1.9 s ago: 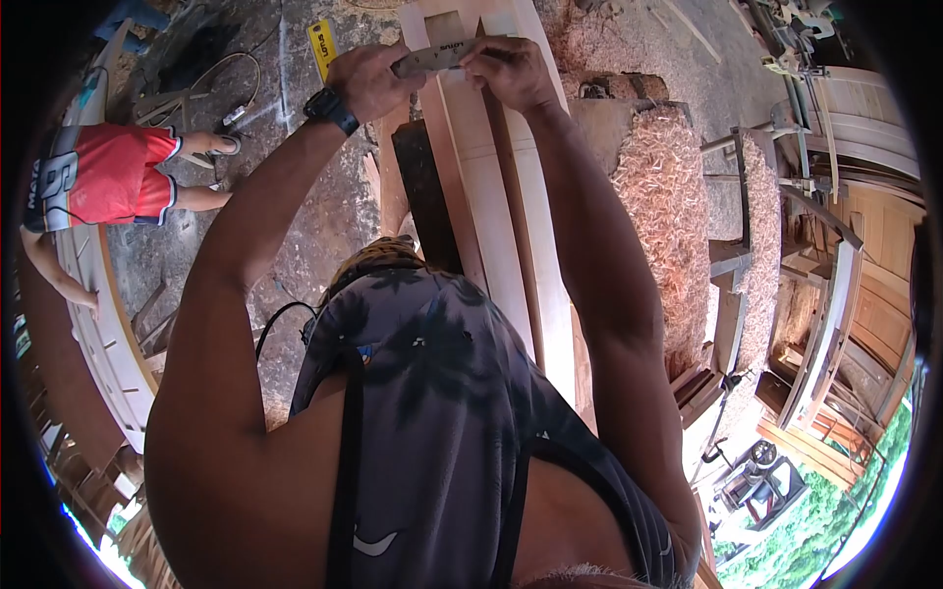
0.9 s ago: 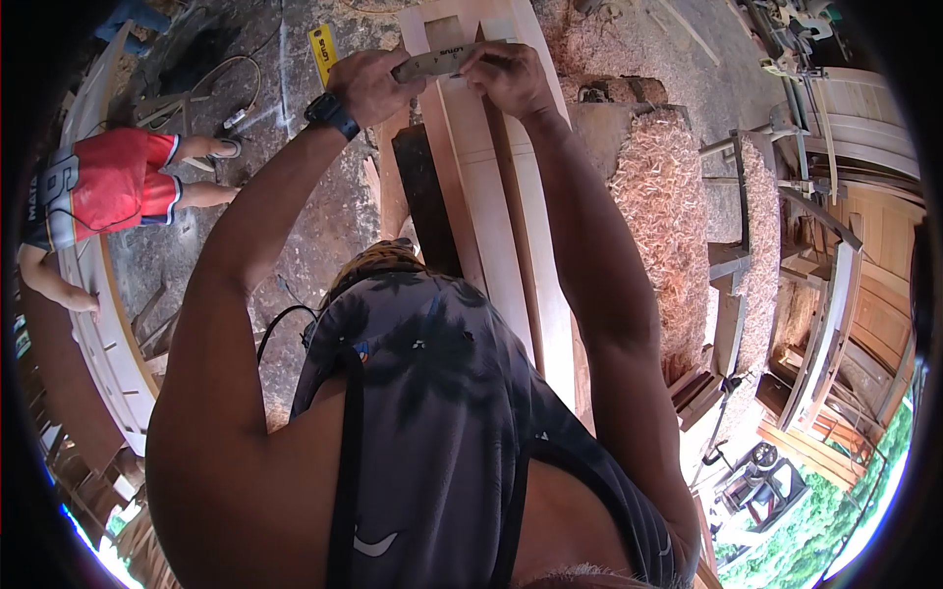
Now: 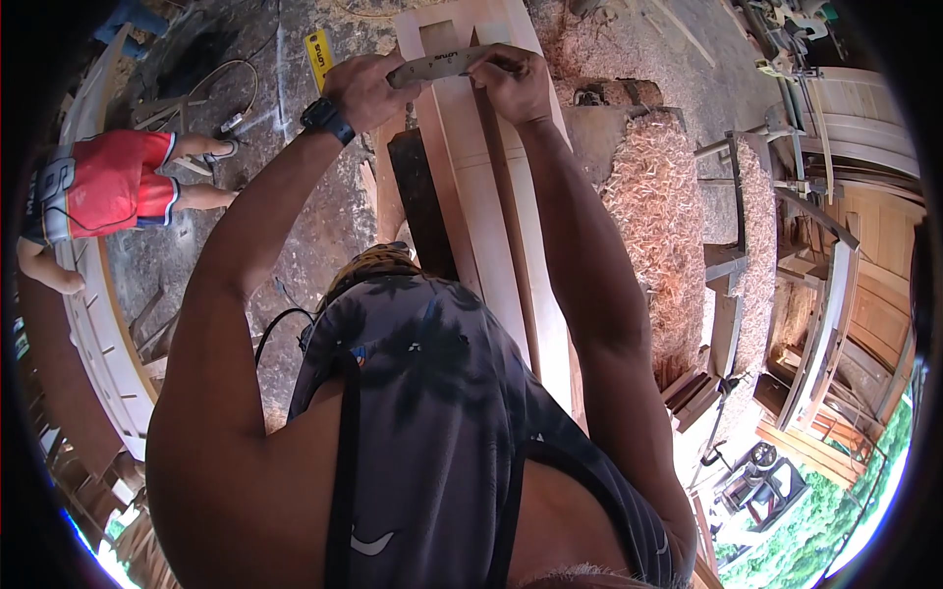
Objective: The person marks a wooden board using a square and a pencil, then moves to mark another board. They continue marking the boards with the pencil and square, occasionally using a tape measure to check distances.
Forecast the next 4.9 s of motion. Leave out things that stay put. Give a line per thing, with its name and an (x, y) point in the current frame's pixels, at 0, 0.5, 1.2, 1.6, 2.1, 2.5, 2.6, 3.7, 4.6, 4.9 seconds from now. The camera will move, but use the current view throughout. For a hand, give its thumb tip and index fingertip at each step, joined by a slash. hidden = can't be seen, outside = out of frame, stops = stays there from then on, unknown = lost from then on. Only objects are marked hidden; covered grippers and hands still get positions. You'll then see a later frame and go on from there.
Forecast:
pencil: (491, 65) (492, 61) (489, 62) (478, 49) (475, 70) (518, 55) (517, 55) (484, 68) stops
right hand: (479, 65)/(472, 69) (484, 61)/(476, 65) (486, 61)/(476, 66) (470, 62)/(466, 59) (446, 98)/(446, 69) (487, 71)/(506, 45) (495, 66)/(516, 41) (473, 70)/(468, 71) stops

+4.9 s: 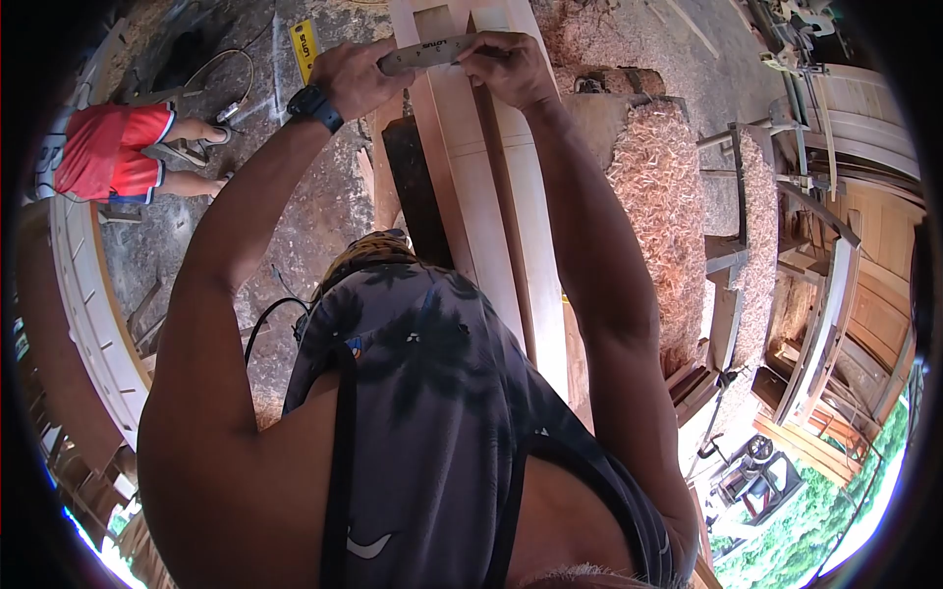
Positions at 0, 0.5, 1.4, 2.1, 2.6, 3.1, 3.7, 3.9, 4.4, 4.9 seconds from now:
steel try square with yellow handle: (401, 59) (402, 59) (402, 59) (404, 58) (414, 116) (419, 134) stops
pencil: (476, 56) (476, 54) (474, 58) (490, 65) (518, 136) (509, 144) (507, 149) (483, 152) stops
left hand: (416, 73)/(391, 59) (418, 72)/(393, 60) (420, 74)/(394, 58) (418, 73)/(393, 57) (421, 131)/(396, 111) (432, 151)/(405, 128) (429, 148)/(402, 133) stops
right hand: (464, 59)/(460, 59) (461, 58)/(459, 55) (464, 60)/(462, 58) (487, 61)/(480, 65) (510, 140)/(504, 140) (496, 146)/(489, 140) (490, 147)/(486, 142) (480, 154)/(477, 148) stops

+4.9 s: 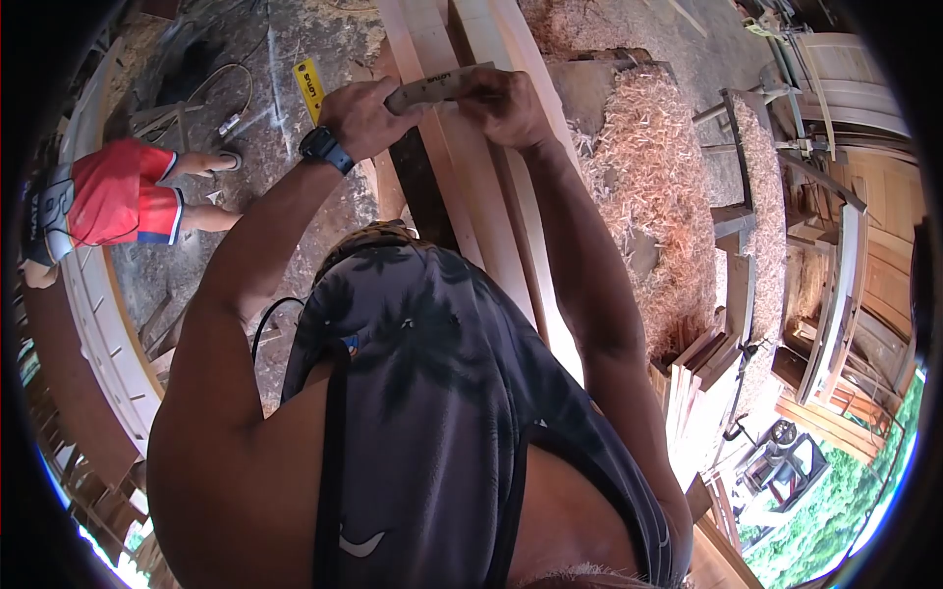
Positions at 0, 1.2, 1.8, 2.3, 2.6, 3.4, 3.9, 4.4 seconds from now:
steel try square with yellow handle: (408, 93) (410, 94) (410, 96) (408, 95) (402, 90) (428, 103) stops
pencil: (467, 97) (481, 94) (483, 98) (491, 87) (490, 78) (493, 78) (494, 79) (462, 102)
left hand: (420, 109)/(393, 98) (419, 109)/(392, 97) (420, 112)/(391, 101) (425, 106)/(390, 101) (424, 60)/(413, 73) (434, 88)/(432, 98) (428, 82)/(427, 92) (431, 79)/(429, 89)
right hand: (465, 102)/(463, 96) (475, 97)/(477, 96) (478, 99)/(479, 97) (482, 93)/(480, 94) (480, 84)/(479, 81) (479, 75)/(483, 73) (479, 77)/(482, 76) (457, 115)/(457, 100)

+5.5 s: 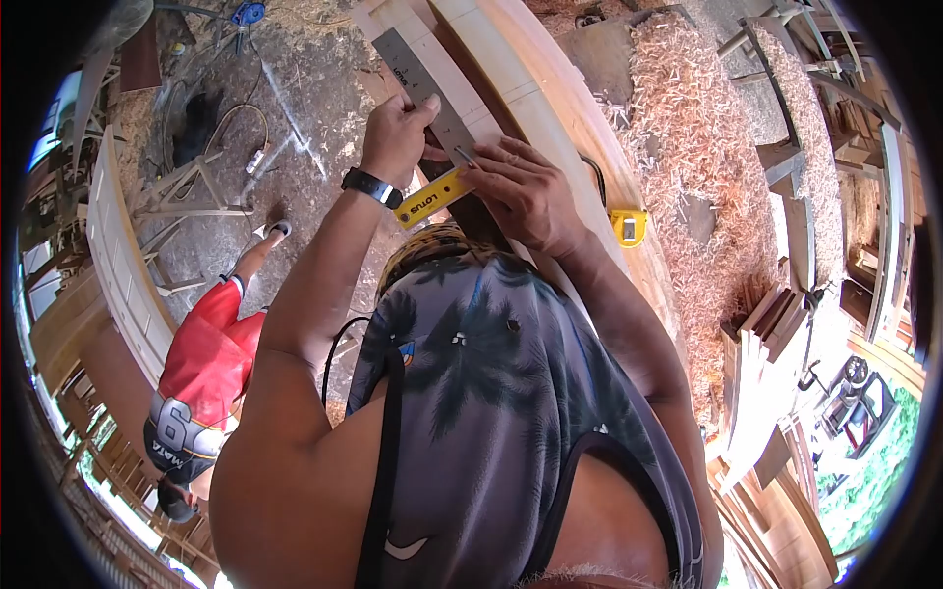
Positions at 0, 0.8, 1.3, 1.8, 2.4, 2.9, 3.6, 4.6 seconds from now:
pencil: (469, 159) (469, 161) (470, 159) (474, 160) (471, 101) (427, 48) (453, 95) (414, 42)
right hand: (481, 193)/(467, 171) (481, 193)/(469, 174) (481, 193)/(471, 175) (481, 193)/(471, 175) (477, 123)/(473, 98) (425, 54)/(428, 48) (467, 95)/(461, 95) (418, 45)/(422, 45)

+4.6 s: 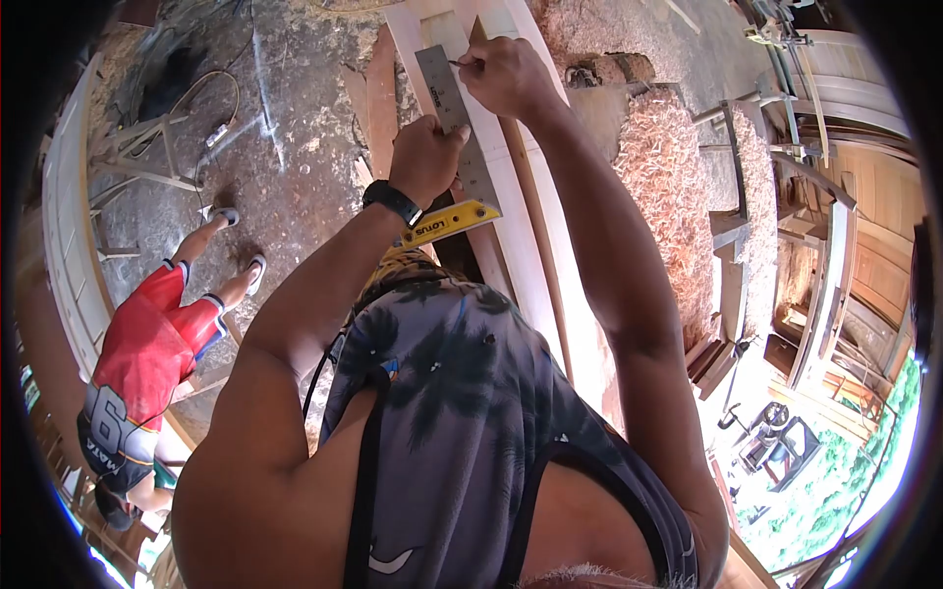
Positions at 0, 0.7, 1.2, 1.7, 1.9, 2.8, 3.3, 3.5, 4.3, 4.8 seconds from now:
pencil: (461, 63) (483, 125) (462, 203) (472, 204) (478, 203) stops
left hand: (467, 129)/(457, 144) (466, 129)/(454, 143) (464, 126)/(462, 138) (482, 139)/(446, 61) (484, 140)/(453, 61) (480, 136)/(448, 64) stops
right hand: (466, 68)/(466, 68) (494, 126)/(491, 121) (470, 253)/(462, 215) (472, 256)/(465, 226) (477, 252)/(468, 225) stops

